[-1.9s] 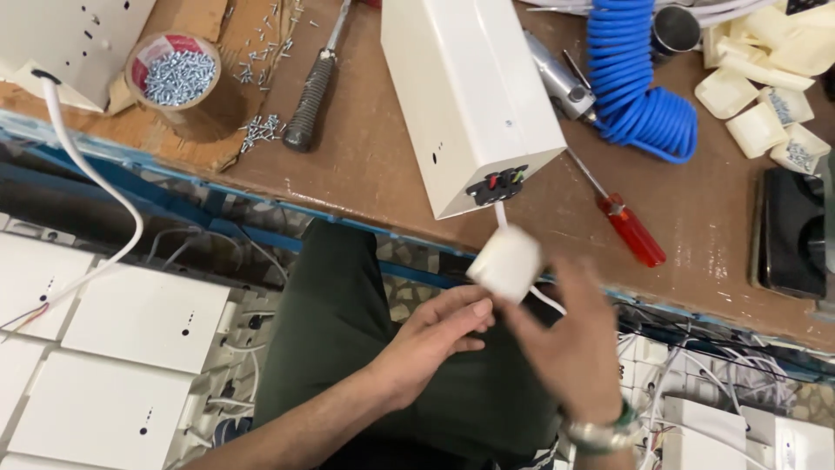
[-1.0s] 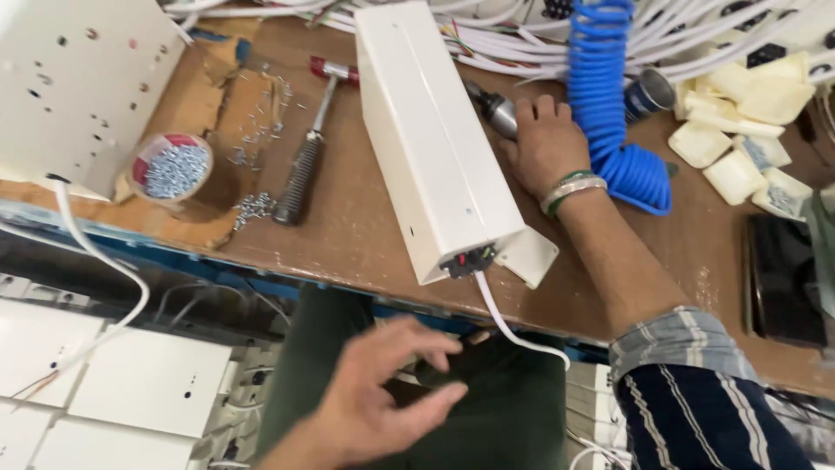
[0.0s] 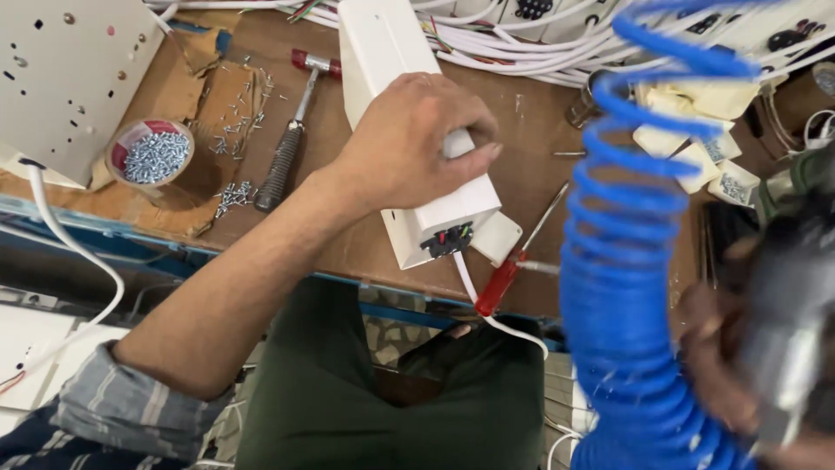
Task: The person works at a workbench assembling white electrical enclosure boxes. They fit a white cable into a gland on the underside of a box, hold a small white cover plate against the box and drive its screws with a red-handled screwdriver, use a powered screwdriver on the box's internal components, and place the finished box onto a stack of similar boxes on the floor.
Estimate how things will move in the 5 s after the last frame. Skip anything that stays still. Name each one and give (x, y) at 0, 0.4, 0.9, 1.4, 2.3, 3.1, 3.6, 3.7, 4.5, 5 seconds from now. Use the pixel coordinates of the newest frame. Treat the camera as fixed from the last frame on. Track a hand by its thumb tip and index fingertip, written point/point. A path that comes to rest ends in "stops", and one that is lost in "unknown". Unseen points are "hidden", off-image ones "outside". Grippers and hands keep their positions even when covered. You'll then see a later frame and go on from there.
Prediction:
silver pneumatic screwdriver: (787, 342) (549, 443) (514, 382) (506, 376) (520, 373) (507, 374) (507, 373) (506, 372) (508, 377) (503, 380)
blue coiled air hose: (624, 261) (558, 253) (533, 252) (524, 257) (538, 257) (537, 255) (532, 256) (529, 256) (513, 258) (519, 264)
left hand: (492, 149)/(483, 136) (490, 143)/(488, 137) (486, 152)/(480, 148) (491, 153)/(479, 150) stops
right hand: (785, 437)/(749, 377) (559, 446)/(551, 420) (517, 389)/(504, 349) (507, 380)/(493, 343) (501, 396)/(520, 343) (487, 401)/(508, 343) (490, 398)/(502, 345) (495, 393)/(500, 347) (523, 372)/(482, 354) (513, 375)/(488, 353)

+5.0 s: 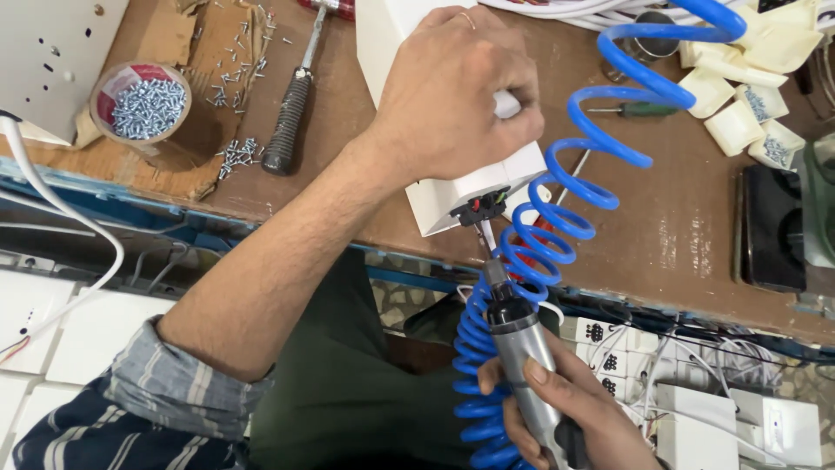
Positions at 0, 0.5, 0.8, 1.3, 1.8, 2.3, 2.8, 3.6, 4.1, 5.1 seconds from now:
silver pneumatic screwdriver: (527, 360) (552, 358) (547, 359) (550, 357) (555, 348) (568, 352) (642, 332) (673, 202) (697, 194) (675, 221)
blue coiled air hose: (541, 235) (555, 234) (554, 235) (553, 237) (653, 236) (585, 226) (638, 220) (754, 186) (759, 211) (759, 211)
left hand: (525, 107)/(511, 111) (533, 117)/(518, 112) (531, 111)/(517, 109) (530, 109)/(516, 111) (521, 112)/(511, 117) (533, 123)/(525, 125) (535, 117)/(523, 123) (542, 112)/(529, 120) (539, 107)/(524, 114) (532, 93)/(520, 89)
right hand: (538, 357)/(506, 328) (547, 370)/(535, 331) (541, 370)/(528, 332) (545, 369)/(530, 325) (534, 374)/(570, 300) (537, 376)/(549, 301) (605, 352)/(638, 289) (646, 217)/(694, 182) (621, 239)/(658, 207) (525, 230)/(563, 182)

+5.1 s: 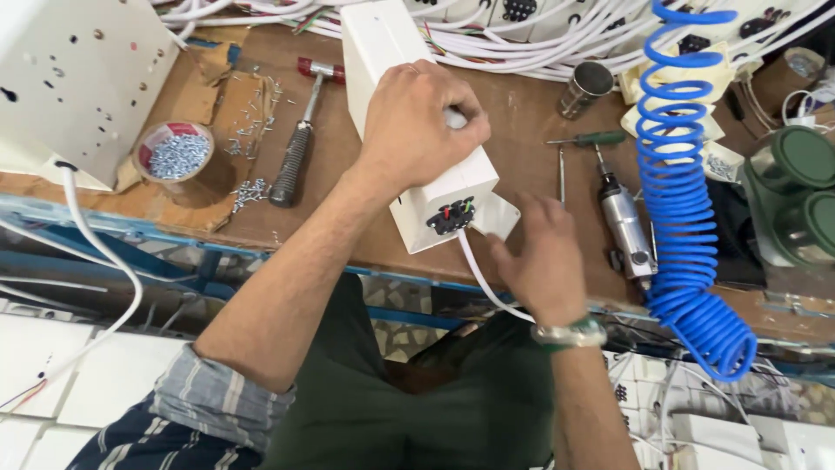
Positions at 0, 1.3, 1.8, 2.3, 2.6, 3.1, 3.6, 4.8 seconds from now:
small white cover plate: (496, 217) (555, 280) (505, 320) (454, 307) (425, 296) (435, 276) (442, 278) (455, 222)
red-handled screwdriver: (561, 189) (561, 189) (561, 189) (561, 189) (527, 246) (539, 331) (549, 401) (518, 328)
left hand: (478, 120)/(469, 119) (483, 326)/(496, 314) (502, 346)/(507, 303) (426, 286)/(480, 297) (393, 283)/(436, 276) (408, 265)/(447, 255) (417, 269)/(455, 261) (420, 226)/(465, 212)
right hand: (496, 239)/(522, 195) (553, 309)/(589, 265) (514, 357)/(542, 289) (552, 254)/(582, 226) (555, 254)/(563, 249) unknown

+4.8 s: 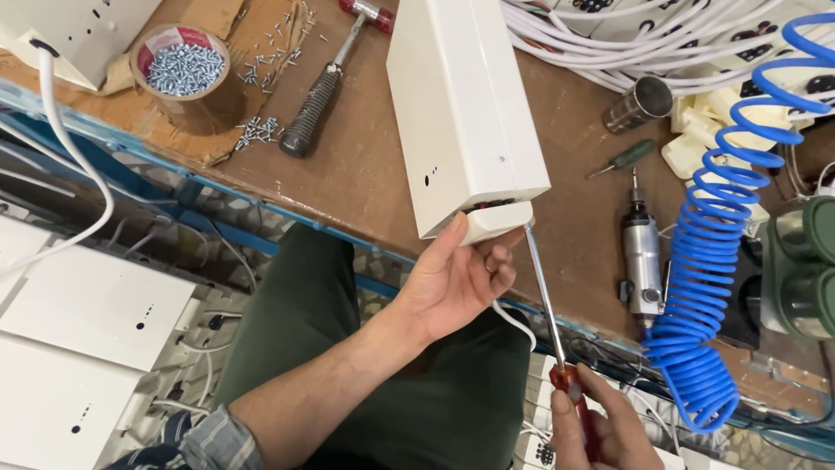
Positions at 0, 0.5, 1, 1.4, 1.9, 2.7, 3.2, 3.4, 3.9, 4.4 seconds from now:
small white cover plate: (496, 222) (498, 223) (498, 221) (497, 222) (494, 215) (504, 221) (523, 215) (536, 205) (547, 186) (528, 180)
red-handled screwdriver: (562, 371) (557, 372) (561, 382) (562, 380) (566, 369) (593, 378) (607, 378) (629, 359) (651, 318) (618, 324)
left hand: (457, 216)/(505, 212) (457, 217)/(512, 217) (457, 218)/(508, 216) (456, 219)/(509, 215) (530, 249)/(553, 253) (553, 259)/(567, 261) (557, 243)/(575, 249) (567, 230)/(583, 237) (572, 220)/(587, 229) (530, 205)/(541, 216)
right hand: (559, 399)/(587, 372) (554, 401)/(584, 379) (554, 417)/(578, 397) (586, 398)/(571, 398) (597, 411)/(568, 374) (584, 419)/(606, 396) (597, 416)/(599, 395) (611, 389)/(614, 371) (616, 344)/(640, 332) (608, 347)/(596, 342)

